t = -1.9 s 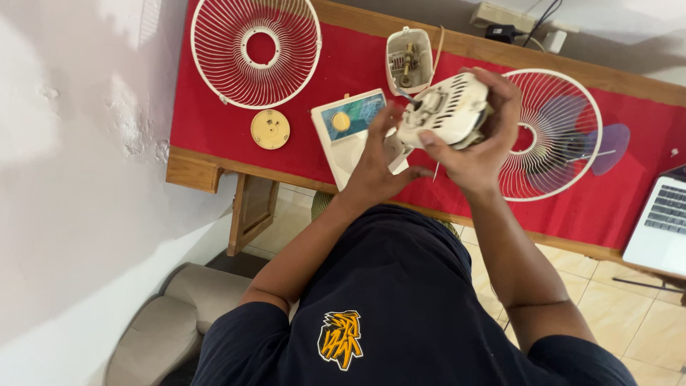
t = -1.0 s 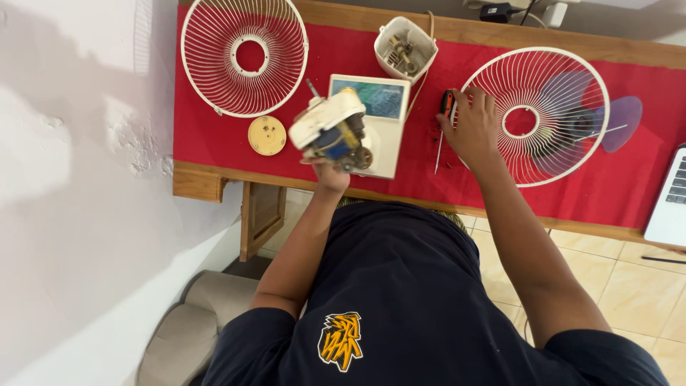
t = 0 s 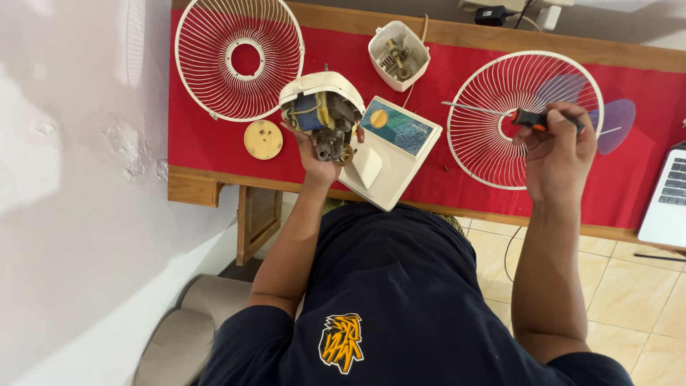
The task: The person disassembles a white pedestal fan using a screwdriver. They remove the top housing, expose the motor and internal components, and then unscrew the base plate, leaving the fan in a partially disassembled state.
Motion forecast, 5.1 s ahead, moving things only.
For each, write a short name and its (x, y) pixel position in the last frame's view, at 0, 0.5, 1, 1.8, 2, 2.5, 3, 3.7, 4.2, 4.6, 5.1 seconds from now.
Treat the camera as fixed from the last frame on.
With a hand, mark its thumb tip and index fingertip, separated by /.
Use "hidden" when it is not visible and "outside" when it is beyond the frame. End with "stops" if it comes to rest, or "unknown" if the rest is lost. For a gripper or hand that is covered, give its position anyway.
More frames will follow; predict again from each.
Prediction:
fan motor head with white housing: (322, 110) (332, 113) (360, 155) (348, 127) (347, 126) (355, 126) (346, 107) stops
black and orange screwdriver: (525, 119) (499, 121) (445, 113) (432, 112) stops
black and orange screwdriver: (579, 140) (579, 140) (579, 140) (579, 140) (579, 140) (591, 155) (616, 177) (433, 181) (418, 175) stops
left hand: (292, 131)/(328, 105) (304, 132)/(345, 108) (327, 169)/(366, 141) (315, 150)/(356, 125) (318, 146)/(346, 123) (346, 148)/(326, 95) (339, 118)/(327, 75) (331, 109)/(323, 74) stops
right hand: (558, 111)/(556, 111) (515, 131)/(525, 121) (440, 123)/(451, 118) (592, 152)/(591, 156) (584, 143)/(584, 154) (595, 145)/(587, 148) (654, 165)/(657, 157) (419, 182)/(409, 161) (406, 171)/(395, 151) (407, 172)/(395, 152) (404, 173)/(397, 158)

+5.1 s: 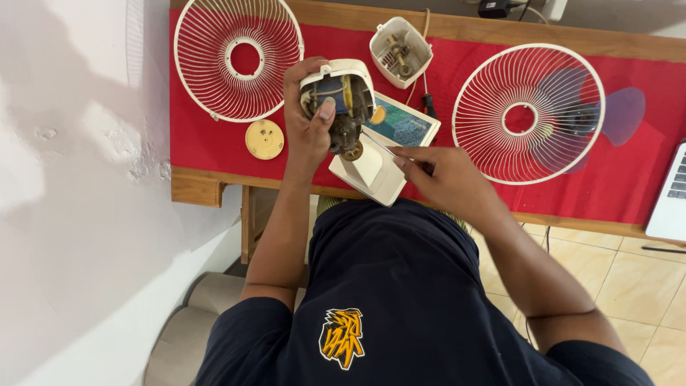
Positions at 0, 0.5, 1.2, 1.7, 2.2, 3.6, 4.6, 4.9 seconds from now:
white fan base with neck and blue panel: (384, 148) (385, 150) (387, 149) (388, 150) (385, 154) (380, 163) (368, 170) (369, 170)
black and orange screwdriver: (414, 161) (408, 162) (431, 158) (439, 164) (442, 161) (408, 152) (398, 144) (396, 149)
left hand: (332, 103)/(319, 68) (336, 106)/(323, 72) (330, 103)/(317, 68) (334, 104)/(322, 69) (339, 100)/(355, 81) (352, 103)/(359, 82) stops
right hand: (403, 165)/(395, 151) (418, 182)/(395, 155) (425, 169)/(441, 145) (445, 175)/(447, 167) (446, 178)/(465, 144) (371, 146)/(383, 135) (365, 140)/(380, 122) (364, 144)/(369, 129)

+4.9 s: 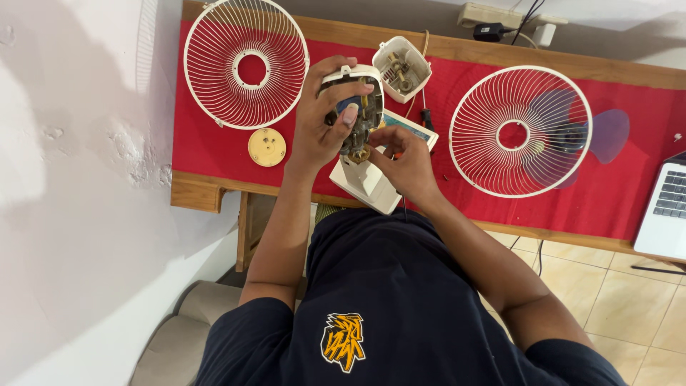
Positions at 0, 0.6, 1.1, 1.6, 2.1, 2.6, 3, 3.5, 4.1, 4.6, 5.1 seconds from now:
fan motor head with white housing: (354, 103) (354, 103) (354, 105) (356, 103) (346, 96) (342, 99) (347, 105) (381, 118) (377, 116) (383, 119) (397, 121)
white fan base with neck and blue panel: (373, 174) (374, 173) (377, 173) (381, 162) (395, 158) (388, 159) (362, 168) (324, 169) (311, 157) (315, 161) (347, 184)
black and orange screwdriver: (397, 157) (401, 162) (406, 151) hidden hidden hidden (437, 134) (392, 106) (346, 76) (313, 92) (316, 100)
small metal nut: hidden (370, 138) (375, 137) (407, 149) (418, 161) (427, 170) (407, 124) (322, 100) (328, 103) stops
left hand: (356, 110)/(366, 88) (358, 109)/(368, 90) (359, 110)/(368, 91) (359, 111)/(370, 92) (354, 109)/(351, 85) (353, 113)/(348, 88) (372, 120)/(363, 99) (404, 139)/(400, 116) (402, 137)/(397, 119) (405, 138)/(403, 117) (410, 142)/(407, 119)
right hand: (366, 151)/(371, 137) (367, 147)/(369, 136) (374, 144)/(381, 135) (408, 156)/(413, 146) (425, 182)/(432, 172) (428, 170)/(431, 168) (408, 132)/(412, 123) (316, 101)/(324, 95) (335, 39)/(329, 32) (321, 80)/(326, 70) (399, 80)/(392, 67)

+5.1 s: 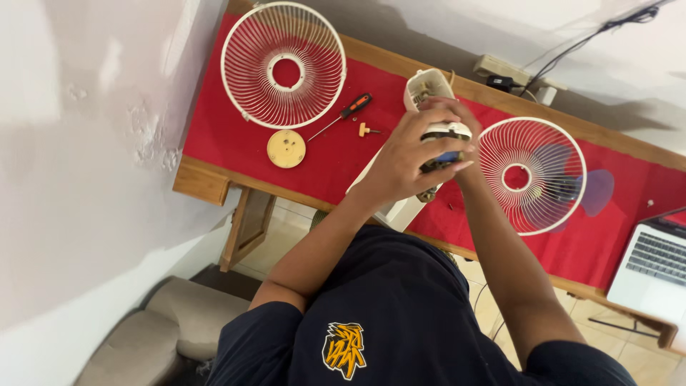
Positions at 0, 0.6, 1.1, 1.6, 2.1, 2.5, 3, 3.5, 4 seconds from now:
fan motor head with white housing: (445, 148) (446, 157) (447, 150) (460, 155) (483, 153) (497, 155) (504, 157) (497, 155) (496, 152)
white fan base with neck and blue panel: (394, 198) (420, 211) (406, 205) (391, 179) (392, 177) stops
left hand: (464, 169)/(468, 147) (421, 176)/(424, 128) (441, 201)/(419, 131) (450, 233)/(423, 157) (451, 228)/(429, 161) (455, 221)/(446, 191) (451, 222)/(443, 191) (450, 220)/(442, 191) (441, 218)/(438, 186)
right hand: (447, 111)/(439, 98) (450, 166)/(475, 131) (462, 149)/(476, 120) (436, 170)/(480, 129) (473, 169)/(490, 128) (469, 176)/(506, 133) (471, 174)/(519, 133) (461, 177)/(511, 138) (468, 175)/(501, 129)

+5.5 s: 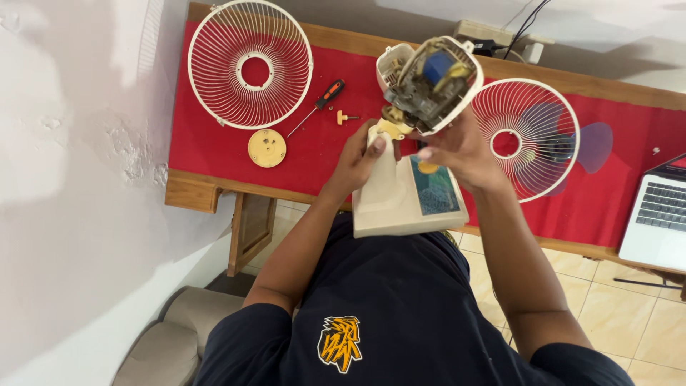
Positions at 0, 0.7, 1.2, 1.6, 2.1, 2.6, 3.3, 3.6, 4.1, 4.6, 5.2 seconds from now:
fan motor head with white housing: (436, 83) (469, 96) (470, 88) (485, 93) (499, 99) (505, 89) (559, 75) (575, 74) (492, 74) (455, 86) (447, 91)
white fan base with neck and blue panel: (407, 193) (396, 194) (397, 196) (391, 197) (388, 195) (384, 190) (389, 187) (389, 184) (383, 183) stops
left hand: (382, 140)/(391, 126) (419, 169)/(400, 147) (419, 172)/(404, 148) (420, 175)/(404, 150) (420, 176)/(409, 148) (418, 172)/(405, 142) (419, 172)/(412, 145) (415, 169)/(406, 139) (412, 156)/(396, 133) (417, 158)/(399, 135) (430, 156)/(408, 134)
right hand: (424, 150)/(438, 93) (419, 136)/(432, 113) (425, 138)/(443, 100) (433, 141)/(455, 108) (440, 143)/(457, 116) (442, 135)/(458, 110) (488, 118)/(503, 88) (504, 112)/(524, 82) (455, 104)/(461, 86) (437, 106)/(438, 100) (438, 109)/(439, 111)

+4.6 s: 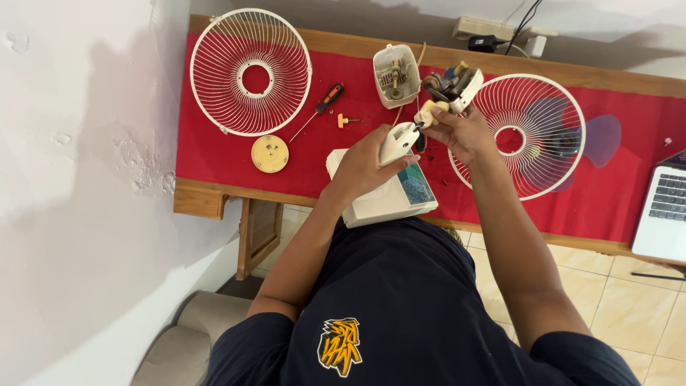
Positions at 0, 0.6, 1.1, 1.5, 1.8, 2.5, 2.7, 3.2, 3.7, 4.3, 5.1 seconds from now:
fan motor head with white housing: (453, 88) (446, 94) (441, 97) (436, 96) stops
white fan base with neck and blue panel: (384, 188) (384, 192) (385, 191) (385, 190) (387, 179) (384, 188) (380, 192) (375, 186) (373, 179) (388, 172) (392, 164)
left hand: (416, 163)/(398, 140) (429, 160)/(408, 139) (430, 152)/(406, 137) (429, 149)/(406, 132) (431, 135)/(408, 115) (414, 138)/(405, 115) (396, 144)/(388, 119) (376, 202)/(371, 175) (391, 209)/(379, 175) (371, 176)/(361, 150) (359, 158)/(358, 142)
right hand: (437, 108)/(438, 103) (438, 112)/(440, 113) (428, 113)/(454, 109) (434, 122)/(463, 101) (420, 206)/(427, 162) (416, 226)/(419, 198) (409, 228)/(412, 204) (387, 226)/(382, 201) (403, 213)/(400, 181) (396, 171)/(391, 133) (345, 91)/(341, 77)

